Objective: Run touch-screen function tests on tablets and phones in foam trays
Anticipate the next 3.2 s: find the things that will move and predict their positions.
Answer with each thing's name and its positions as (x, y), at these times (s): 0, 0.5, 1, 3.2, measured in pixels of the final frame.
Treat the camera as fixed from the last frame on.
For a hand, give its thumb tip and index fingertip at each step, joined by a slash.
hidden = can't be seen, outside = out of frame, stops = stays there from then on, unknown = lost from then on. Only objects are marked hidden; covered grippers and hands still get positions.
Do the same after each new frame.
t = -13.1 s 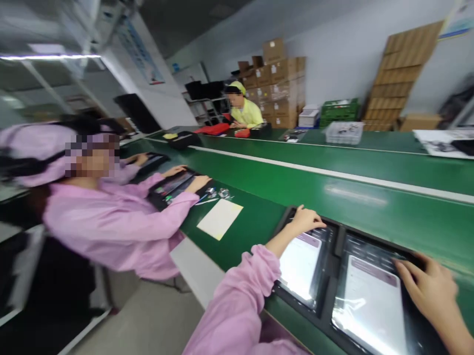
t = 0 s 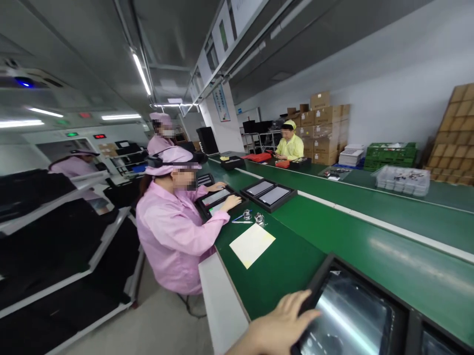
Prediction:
black foam tray with two tablets: (404, 333) (400, 309) (413, 276) (413, 276)
left hand: outside/(320, 315) (319, 324)/(309, 270) (347, 267)/(333, 244) (374, 327)/(383, 318)

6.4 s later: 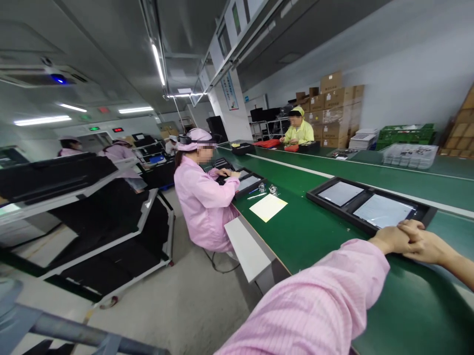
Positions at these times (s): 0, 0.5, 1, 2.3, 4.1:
black foam tray with two tablets: (361, 203) (361, 203) (361, 203) (404, 265) (405, 273)
left hand: (412, 246)/(424, 227) (421, 295)/(427, 265) outside (331, 228)/(325, 214) (339, 240)/(343, 245)
right hand: (397, 239)/(395, 232) (389, 286)/(379, 268) unknown

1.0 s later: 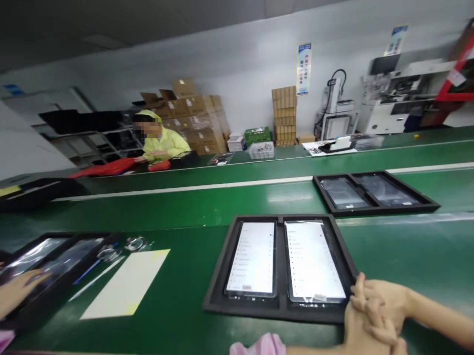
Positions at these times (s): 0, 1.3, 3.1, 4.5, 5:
left hand: (407, 353)/(386, 301) (230, 250)/(221, 237) (238, 263)/(245, 262) (250, 232)/(255, 231) (273, 237)/(280, 231)

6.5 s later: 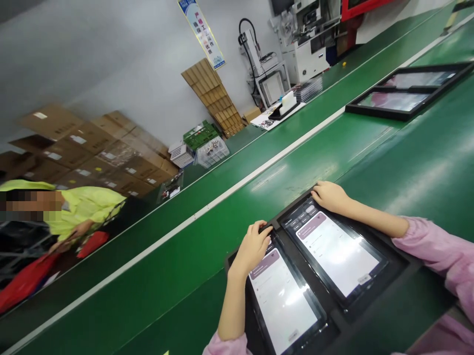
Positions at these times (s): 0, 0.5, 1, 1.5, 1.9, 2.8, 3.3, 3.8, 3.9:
left hand: (267, 234)/(273, 228) (259, 245)/(265, 236) (259, 243)/(264, 236) (269, 243)/(272, 234) (262, 233)/(269, 233) (271, 244)/(276, 234) (288, 278)/(280, 247) (290, 279)/(285, 244) (288, 276)/(282, 241)
right hand: (312, 190)/(316, 197) (307, 202)/(314, 199) (299, 208)/(310, 200) (303, 205)/(312, 200) (302, 213)/(310, 202) (318, 193)/(320, 197) (336, 224)/(340, 235) (336, 205)/(339, 215) (337, 204)/(339, 214)

